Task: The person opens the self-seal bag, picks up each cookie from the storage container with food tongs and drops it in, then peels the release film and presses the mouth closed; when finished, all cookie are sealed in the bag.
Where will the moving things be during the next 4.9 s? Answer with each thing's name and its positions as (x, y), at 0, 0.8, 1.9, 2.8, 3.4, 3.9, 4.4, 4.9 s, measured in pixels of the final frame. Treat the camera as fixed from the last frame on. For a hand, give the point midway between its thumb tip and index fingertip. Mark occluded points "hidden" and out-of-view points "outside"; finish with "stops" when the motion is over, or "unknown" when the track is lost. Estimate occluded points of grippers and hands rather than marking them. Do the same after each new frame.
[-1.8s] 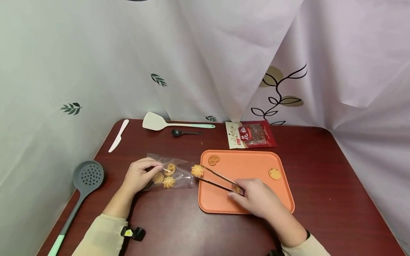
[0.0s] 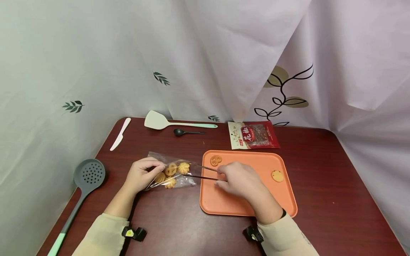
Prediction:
metal food tongs: (208, 174) (208, 175) (186, 170) (222, 170) (235, 169) (236, 169) (236, 169) (225, 175)
flower-shaped swirl cookie: (184, 169) (184, 172) (165, 168) hidden hidden hidden hidden hidden
pretzel-shaped cookie: (216, 161) (216, 161) (216, 161) (216, 161) (216, 161) (217, 159) (217, 158) (201, 169)
right hand: (216, 184) (218, 186) (193, 178) (231, 182) (244, 182) (245, 184) (244, 182) (235, 187)

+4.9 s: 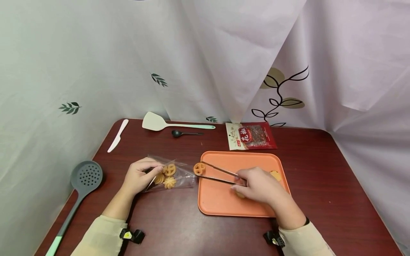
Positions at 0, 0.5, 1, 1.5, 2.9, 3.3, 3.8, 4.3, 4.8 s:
metal food tongs: (223, 176) (220, 178) (216, 181) (219, 180) (183, 179) (180, 179) (188, 179) (225, 179) (258, 180)
pretzel-shaped cookie: (199, 169) (195, 171) (192, 177) (193, 174) (160, 179) (157, 180) (155, 184) stops
right hand: (233, 188) (230, 188) (227, 190) (227, 194) (191, 188) (187, 188) (198, 186) (233, 191) (268, 195)

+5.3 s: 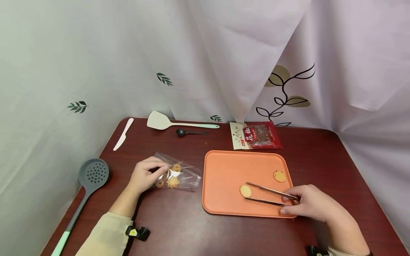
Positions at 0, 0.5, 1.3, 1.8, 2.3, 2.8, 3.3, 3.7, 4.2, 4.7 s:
metal food tongs: (273, 196) (273, 197) (271, 193) (261, 190) (243, 188) (229, 187) (218, 186) (208, 184) (196, 180) (193, 179)
plain round pale cookie: (246, 191) (246, 190) (245, 186) (236, 181) (218, 180) (205, 181) (195, 180) (183, 178) (173, 172) (172, 171)
right hand: (285, 210) (284, 211) (282, 209) (272, 205) (252, 202) (239, 200) (227, 198) (215, 195) (201, 191) (198, 190)

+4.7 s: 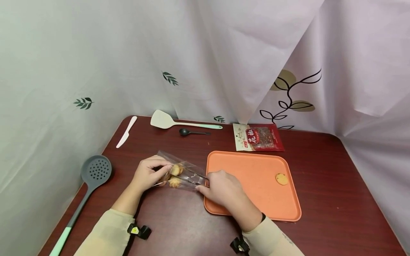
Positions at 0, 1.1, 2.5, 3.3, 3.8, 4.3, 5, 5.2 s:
metal food tongs: (196, 179) (202, 183) (300, 190) (304, 194) (301, 194) (287, 192) (252, 190) (244, 189)
round cookie with dark specks: (282, 179) (282, 179) (282, 179) (283, 178) (280, 178) (265, 176) (229, 179) (222, 178)
right hand: (200, 190) (209, 195) (305, 204) (313, 210) (309, 210) (293, 207) (260, 205) (251, 204)

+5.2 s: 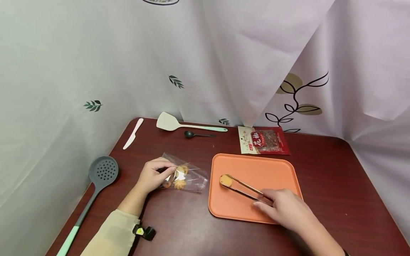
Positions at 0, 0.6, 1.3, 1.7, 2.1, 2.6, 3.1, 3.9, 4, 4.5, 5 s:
metal food tongs: (249, 192) (226, 189) (215, 185) (205, 186) (200, 187) (198, 187) (200, 187) (222, 184) (231, 181) (301, 175) (331, 189)
round cookie with dark specks: (226, 181) (203, 181) (193, 178) (184, 181) (179, 182) stops
right hand: (255, 207) (232, 203) (219, 196) (212, 197) (207, 198) (206, 198) (208, 197) (230, 196) (237, 194) (300, 189) (335, 201)

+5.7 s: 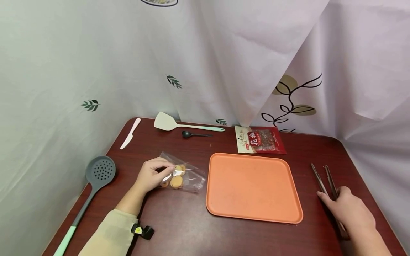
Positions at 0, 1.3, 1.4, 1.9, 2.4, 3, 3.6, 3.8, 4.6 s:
left hand: (169, 170) (175, 175) (175, 176) (176, 177) (176, 177) (187, 167) (196, 165) stops
right hand: (332, 197) (249, 178) (232, 179) (201, 174) (199, 169) (197, 161) (200, 161) (200, 163) (196, 163)

